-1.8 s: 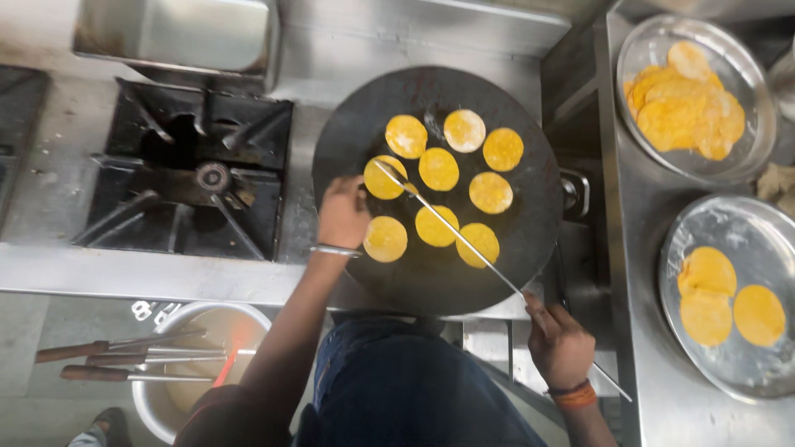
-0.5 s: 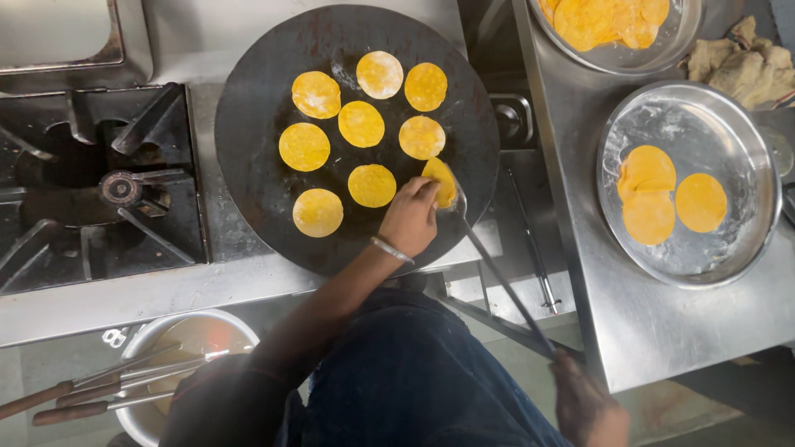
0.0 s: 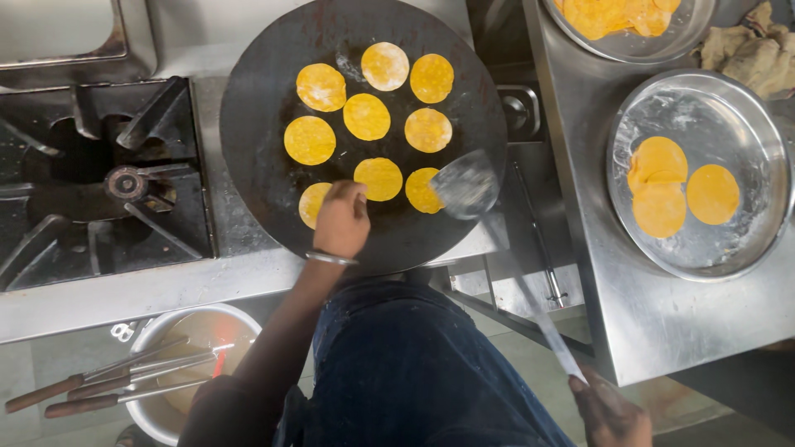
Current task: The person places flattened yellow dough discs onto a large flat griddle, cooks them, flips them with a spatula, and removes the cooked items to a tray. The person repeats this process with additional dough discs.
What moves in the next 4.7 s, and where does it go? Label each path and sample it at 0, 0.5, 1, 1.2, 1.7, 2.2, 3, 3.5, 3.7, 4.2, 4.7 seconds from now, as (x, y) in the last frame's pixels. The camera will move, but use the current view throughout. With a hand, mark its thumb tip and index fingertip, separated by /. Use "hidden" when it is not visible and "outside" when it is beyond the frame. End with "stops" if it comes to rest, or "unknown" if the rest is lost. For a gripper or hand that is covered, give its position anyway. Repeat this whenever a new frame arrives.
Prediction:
long metal spatula: (519, 279) (463, 282) (490, 261) (498, 250) (467, 238) (470, 199) (443, 292) (451, 263) (449, 275) (492, 244) (499, 223)
yellow dough disc: (366, 117) (366, 117) (366, 117) (366, 117) (366, 117) (365, 109) (353, 133) stops
yellow dough disc: (317, 205) (317, 205) (317, 205) (317, 205) (317, 205) (317, 205) (333, 210) (334, 180) (321, 207) (336, 194) (315, 208)
left hand: (360, 197)/(362, 188) (372, 192)/(375, 179) (360, 207)/(368, 193) (326, 206)/(326, 196) (358, 154)/(358, 147) (344, 136)/(348, 120) (323, 218)/(323, 207) (326, 215)/(324, 205) (304, 250)/(303, 251) (365, 220)/(342, 195) (369, 245)/(371, 239)
right hand: (577, 388)/(578, 368) (521, 357)/(516, 349) (566, 346)/(559, 329) (554, 340)/(557, 322) (516, 295)/(508, 285) (546, 273)/(534, 252) (523, 358)/(511, 338) (520, 325)/(515, 307) (516, 333)/(504, 315) (531, 334)/(539, 318) (525, 315)/(525, 300)

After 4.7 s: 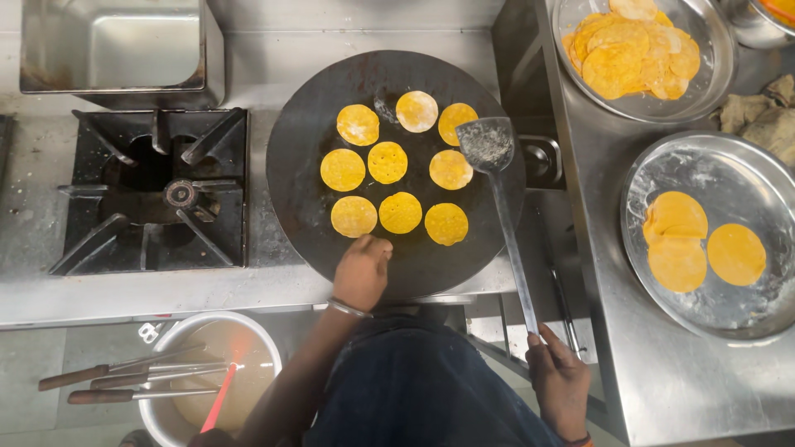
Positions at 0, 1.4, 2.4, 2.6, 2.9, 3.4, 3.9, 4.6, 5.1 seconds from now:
long metal spatula: (513, 248) (471, 317) (449, 289) (451, 279) (431, 241) (555, 210) (503, 286) (483, 282) (489, 253)
yellow dough disc: (388, 163) (388, 163) (388, 163) (388, 163) (387, 148) outside stops
yellow dough disc: (400, 212) (400, 212) (376, 159) (380, 155) (388, 151) outside outside stops
yellow dough disc: (446, 223) (446, 223) (446, 223) (446, 223) (446, 223) (446, 223) (446, 223) (421, 186) (360, 180)
left hand: (387, 254)/(389, 249) (353, 239)/(358, 227) (361, 190)/(363, 170) (365, 186)/(368, 170) (388, 160)/(389, 151) (441, 152)/(446, 132) (396, 218)/(398, 210) (424, 217)/(431, 200) (359, 204)/(360, 188)
right hand: (534, 341)/(536, 328) (529, 398)/(530, 387) (486, 370)/(486, 358) (492, 365)/(489, 350) (464, 314)/(459, 311) (550, 302)/(553, 285) (545, 375)/(546, 361) (515, 362)/(521, 346) (527, 335)/(533, 318)

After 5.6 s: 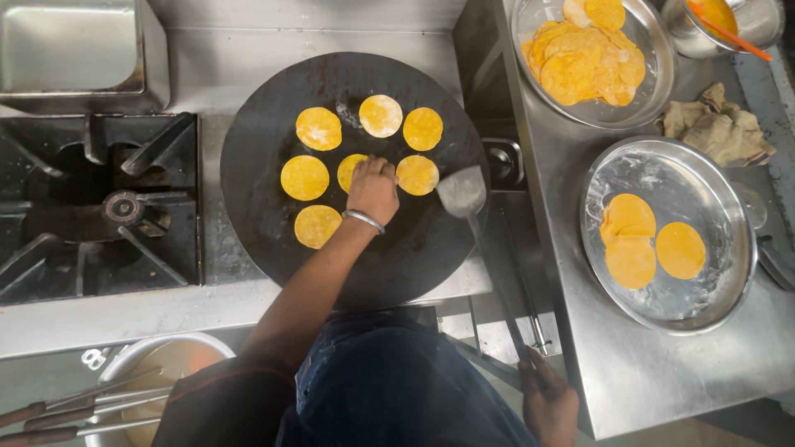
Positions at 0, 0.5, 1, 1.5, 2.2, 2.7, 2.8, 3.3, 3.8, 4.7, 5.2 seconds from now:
long metal spatula: (497, 283) (471, 265) (492, 275) (472, 232) (488, 235) (453, 236) (444, 223) (462, 211) (415, 244) (416, 218) (435, 314)
floury yellow dough disc: (380, 115) (380, 115) (380, 115) (380, 115) (380, 115) (380, 115) (370, 117) (373, 116) (381, 143) stops
yellow dough disc: (422, 129) (422, 129) (422, 129) (423, 138) (422, 153) (419, 173) stops
yellow dough disc: (416, 175) (414, 169) (387, 202) (386, 226) stops
left hand: (393, 181)/(390, 172) (407, 191)/(411, 175) (396, 223)/(393, 208) (399, 207)/(397, 197) (389, 164)/(391, 152) (361, 152)/(362, 142) (370, 145)/(369, 130) (357, 135)/(359, 121) (283, 160)/(279, 159) (280, 181)/(281, 173) (323, 240)/(323, 230)
right hand: (521, 363)/(529, 352) (507, 336)/(512, 321) (525, 351)/(531, 336) (504, 301)/(503, 294) (535, 321)/(537, 306) (489, 294)/(489, 287) (481, 284)/(478, 276) (512, 283)/(510, 263) (465, 305)/(462, 293) (458, 274)/(459, 260) (516, 384)/(505, 369)

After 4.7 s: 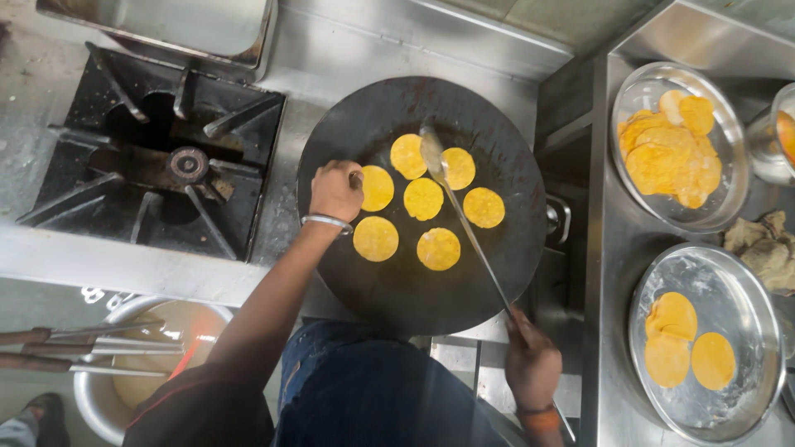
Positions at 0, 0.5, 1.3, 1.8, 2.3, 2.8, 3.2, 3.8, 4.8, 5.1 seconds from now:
long metal spatula: (481, 255) (458, 344) (480, 325) (453, 311) (466, 291) (507, 301) (515, 319) (527, 339) (490, 345) (469, 309)
yellow dough disc: (374, 187) (374, 187) (374, 187) (386, 187) (373, 174) (382, 192) (394, 207) stops
yellow dough disc: (439, 248) (439, 248) (439, 248) (439, 248) (439, 248) (439, 248) (439, 248) (439, 248) (430, 207) (433, 206)
yellow dough disc: (375, 238) (388, 241) (409, 259) stops
left hand: (355, 178)/(358, 170) (379, 246)/(381, 237) (347, 262)/(348, 254) (368, 202)/(371, 196) (356, 201)/(363, 186) (391, 213)/(381, 193) (421, 248)/(423, 232) (424, 264)/(424, 254) (407, 219)/(407, 205) (418, 216)/(420, 203)
right hand: (509, 322)/(513, 309) (524, 439)/(516, 420) (517, 406)/(524, 388) (495, 379)/(486, 365) (519, 358)/(508, 337) (534, 382)/(539, 366) (541, 406)/(540, 395) (567, 433)/(565, 418) (528, 439)/(522, 420) (497, 375)/(490, 363)

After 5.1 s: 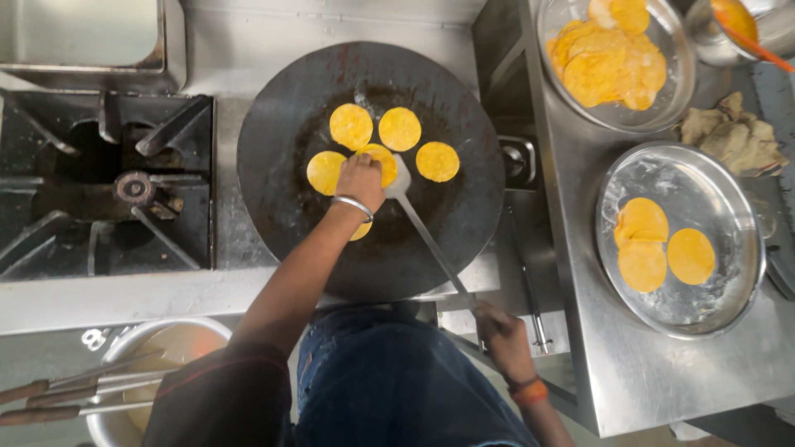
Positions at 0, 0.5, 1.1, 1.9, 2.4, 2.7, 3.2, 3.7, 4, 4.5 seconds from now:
long metal spatula: (441, 261) (541, 219) (523, 254) (495, 254) (466, 207) (487, 205) (497, 283) (503, 274) (509, 270) (455, 299)
floury yellow dough disc: (400, 129) (400, 129) (400, 129) (400, 129) (415, 114) (416, 137) (399, 148) stops
yellow dough disc: (437, 161) (437, 161) (437, 161) (404, 191) (404, 191) (404, 191) (404, 191) (432, 183) (412, 207) (412, 207)
yellow dough disc: (379, 165) (554, 50) (662, 75) stops
yellow dough disc: (358, 226) (358, 226) (358, 226) (358, 226) (358, 226) (358, 226) (358, 226) (358, 226) (358, 226) (360, 208)
yellow dough disc: (378, 161) (550, 47) hidden hidden hidden hidden hidden hidden hidden hidden
left hand: (373, 182)/(374, 169) (496, 116)/(495, 93) (443, 199)/(439, 177) (374, 198)/(372, 189) (414, 152)/(414, 135) (386, 162)/(389, 152) (387, 198)/(391, 188) (406, 202)/(410, 190) (341, 207)/(343, 196) (356, 220)/(358, 208)
right hand: (479, 317)/(472, 307) (540, 301)/(531, 289) (537, 345)/(537, 331) (524, 328)/(522, 315) (492, 276)/(492, 265) (540, 299)/(536, 277) (549, 356)/(547, 339) (560, 353)/(556, 336) (556, 353)/(560, 337) (518, 361)/(511, 349)

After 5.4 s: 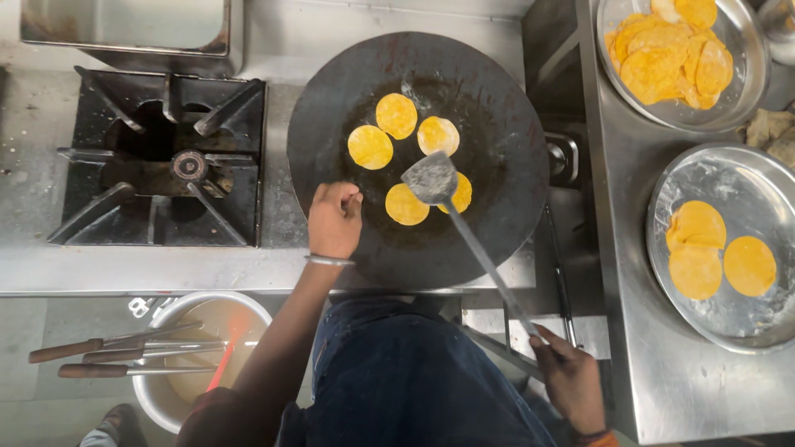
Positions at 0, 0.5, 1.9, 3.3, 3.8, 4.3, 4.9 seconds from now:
long metal spatula: (488, 267) (454, 246) (445, 205) (516, 235) (511, 241) (518, 221) (517, 229)
yellow dough disc: (396, 115) (396, 115) (401, 92) (394, 131) (401, 150) stops
yellow dough disc: (370, 147) (394, 158) (365, 179) stops
left hand: (359, 198)/(354, 191) (389, 166)/(391, 144) (396, 116)/(400, 97) (409, 135)/(400, 128) (438, 220)/(451, 208) (448, 278)/(447, 265) (437, 275)/(441, 261)
right hand: (534, 343)/(534, 329) (494, 313)/(488, 305) (475, 266)/(474, 256) (538, 320)/(542, 309) (532, 316)/(527, 311) (535, 299)/(531, 286) (538, 302)/(535, 290)

